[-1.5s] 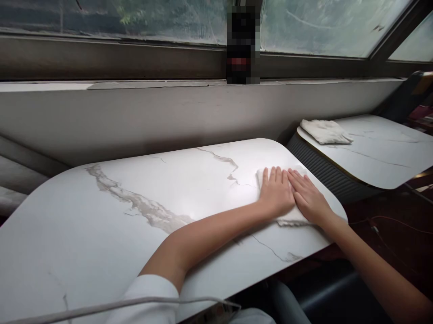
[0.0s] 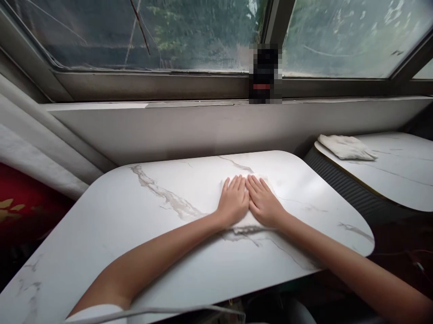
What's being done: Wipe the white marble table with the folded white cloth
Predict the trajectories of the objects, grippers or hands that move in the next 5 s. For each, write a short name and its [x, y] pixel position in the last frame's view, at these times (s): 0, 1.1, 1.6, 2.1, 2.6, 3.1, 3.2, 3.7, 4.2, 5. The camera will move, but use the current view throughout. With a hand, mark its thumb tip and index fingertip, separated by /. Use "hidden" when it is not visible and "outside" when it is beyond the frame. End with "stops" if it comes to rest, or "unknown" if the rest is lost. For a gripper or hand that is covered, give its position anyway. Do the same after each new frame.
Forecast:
folded white cloth: [248, 204] [234, 255] [210, 179] [208, 177] [192, 275] [178, 176] [177, 172] [174, 202] [145, 277] [148, 176]
left hand: [247, 190]/[246, 178] [233, 234]/[237, 212] [207, 166]/[209, 160] [205, 168]/[207, 160] [190, 252]/[196, 224] [174, 167]/[177, 160] [173, 162]/[177, 156] [170, 189]/[176, 177] [147, 253]/[156, 221] [143, 168]/[148, 160]
right hand: [248, 198]/[243, 181] [235, 249]/[233, 216] [208, 173]/[209, 160] [206, 173]/[207, 161] [188, 267]/[181, 231] [175, 171]/[176, 159] [174, 167]/[176, 155] [170, 197]/[173, 179] [147, 272]/[136, 237] [143, 173]/[146, 160]

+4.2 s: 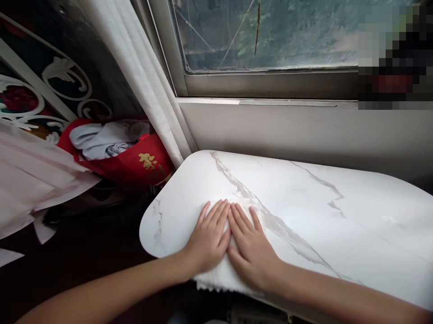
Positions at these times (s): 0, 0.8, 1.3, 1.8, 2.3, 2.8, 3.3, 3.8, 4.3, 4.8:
folded white cloth: [227, 247] [222, 163] [191, 224] [200, 170] [206, 166] [178, 237] [207, 175] [223, 170] [230, 252] [245, 169]
left hand: [227, 228]/[235, 204] [221, 155]/[224, 148] [185, 203]/[194, 192] [199, 160]/[203, 154] [204, 156]/[208, 152] [173, 215]/[184, 200] [204, 161]/[208, 157] [221, 159]/[223, 155] [229, 229]/[236, 210] [245, 157]/[247, 152]
right hand: [228, 243]/[223, 211] [222, 159]/[224, 149] [180, 225]/[189, 196] [200, 163]/[204, 154] [204, 162]/[208, 152] [164, 239]/[179, 206] [206, 166]/[209, 156] [222, 167]/[226, 156] [231, 257]/[230, 222] [248, 161]/[248, 152]

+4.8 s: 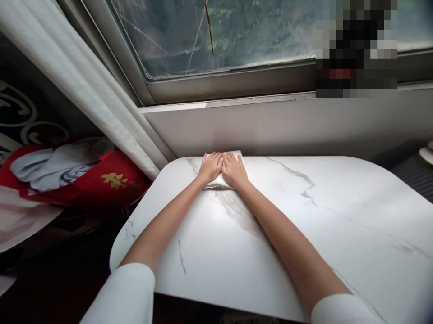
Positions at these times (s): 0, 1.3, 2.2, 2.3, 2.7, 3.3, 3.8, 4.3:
folded white cloth: [223, 171] [262, 171] [311, 274] [303, 234] [288, 174] [370, 295] [332, 188] [349, 203]
left hand: [221, 159]/[223, 154] [260, 160]/[261, 154] [310, 252]/[306, 225] [302, 217]/[299, 199] [286, 164]/[285, 155] [374, 279]/[356, 238] [336, 178]/[329, 166] [352, 191]/[343, 175]
right hand: [223, 164]/[224, 154] [266, 165]/[263, 154] [314, 257]/[306, 224] [306, 221]/[299, 199] [291, 166]/[286, 155] [382, 283]/[368, 245] [338, 176]/[329, 164] [358, 190]/[344, 175]

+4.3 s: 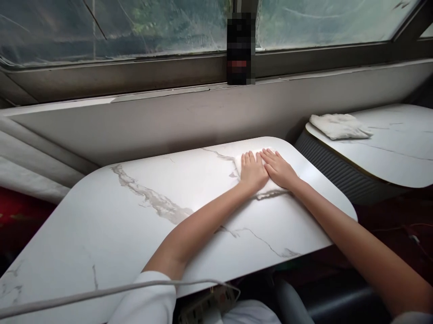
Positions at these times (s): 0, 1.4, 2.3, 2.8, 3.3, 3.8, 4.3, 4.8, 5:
folded white cloth: [263, 175] [284, 168] [249, 164] [247, 171] [236, 233] [207, 160] [205, 204] [178, 208] [175, 176]
left hand: [262, 165]/[257, 153] [284, 159]/[278, 148] [247, 155]/[246, 146] [244, 164]/[243, 152] [236, 214]/[235, 193] [204, 148]/[203, 142] [199, 188]/[200, 174] [174, 193]/[175, 179] [170, 163]/[172, 155]
right hand: [266, 163]/[259, 153] [287, 158]/[279, 149] [250, 154]/[246, 146] [247, 163]/[243, 151] [236, 227]/[225, 200] [204, 157]/[203, 145] [199, 196]/[198, 177] [173, 201]/[170, 183] [170, 169]/[170, 157]

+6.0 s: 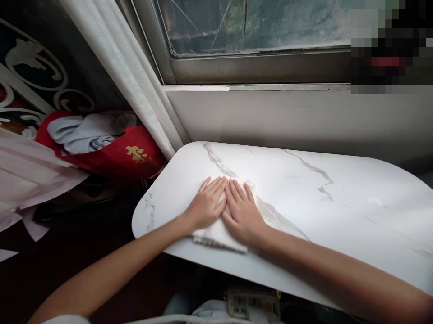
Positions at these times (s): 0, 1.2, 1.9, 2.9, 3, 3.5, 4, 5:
folded white cloth: [225, 215] [176, 199] [199, 164] [225, 157] [228, 158] [243, 243] [253, 172] [315, 224]
left hand: [225, 199]/[230, 182] [172, 184]/[178, 173] [194, 151]/[200, 147] [224, 146]/[224, 141] [228, 147]/[228, 142] [241, 226]/[245, 205] [253, 162]/[253, 152] [322, 209]/[320, 192]
right hand: [221, 209]/[223, 185] [157, 201]/[174, 174] [187, 164]/[198, 148] [225, 152]/[226, 141] [228, 153]/[229, 142] [244, 241]/[241, 207] [256, 162]/[253, 150] [317, 210]/[310, 189]

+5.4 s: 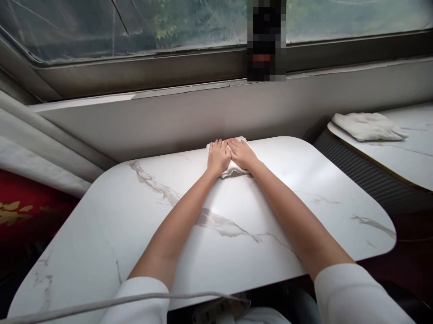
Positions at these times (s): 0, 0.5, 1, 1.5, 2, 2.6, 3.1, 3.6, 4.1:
folded white cloth: [230, 157] [282, 205] [318, 187] [298, 155] [312, 238] [253, 158] [255, 195] [223, 231] [203, 161]
left hand: [226, 147]/[226, 141] [296, 195]/[276, 175] [338, 177]/[311, 161] [305, 144]/[291, 138] [333, 234]/[313, 201] [250, 147]/[251, 142] [255, 181]/[254, 168] [219, 212]/[225, 193] [198, 148]/[202, 144]
right hand: [229, 151]/[227, 141] [282, 199]/[272, 178] [317, 182]/[309, 162] [296, 150]/[290, 140] [317, 235]/[317, 205] [252, 154]/[250, 143] [256, 190]/[252, 170] [221, 228]/[215, 197] [199, 158]/[201, 145]

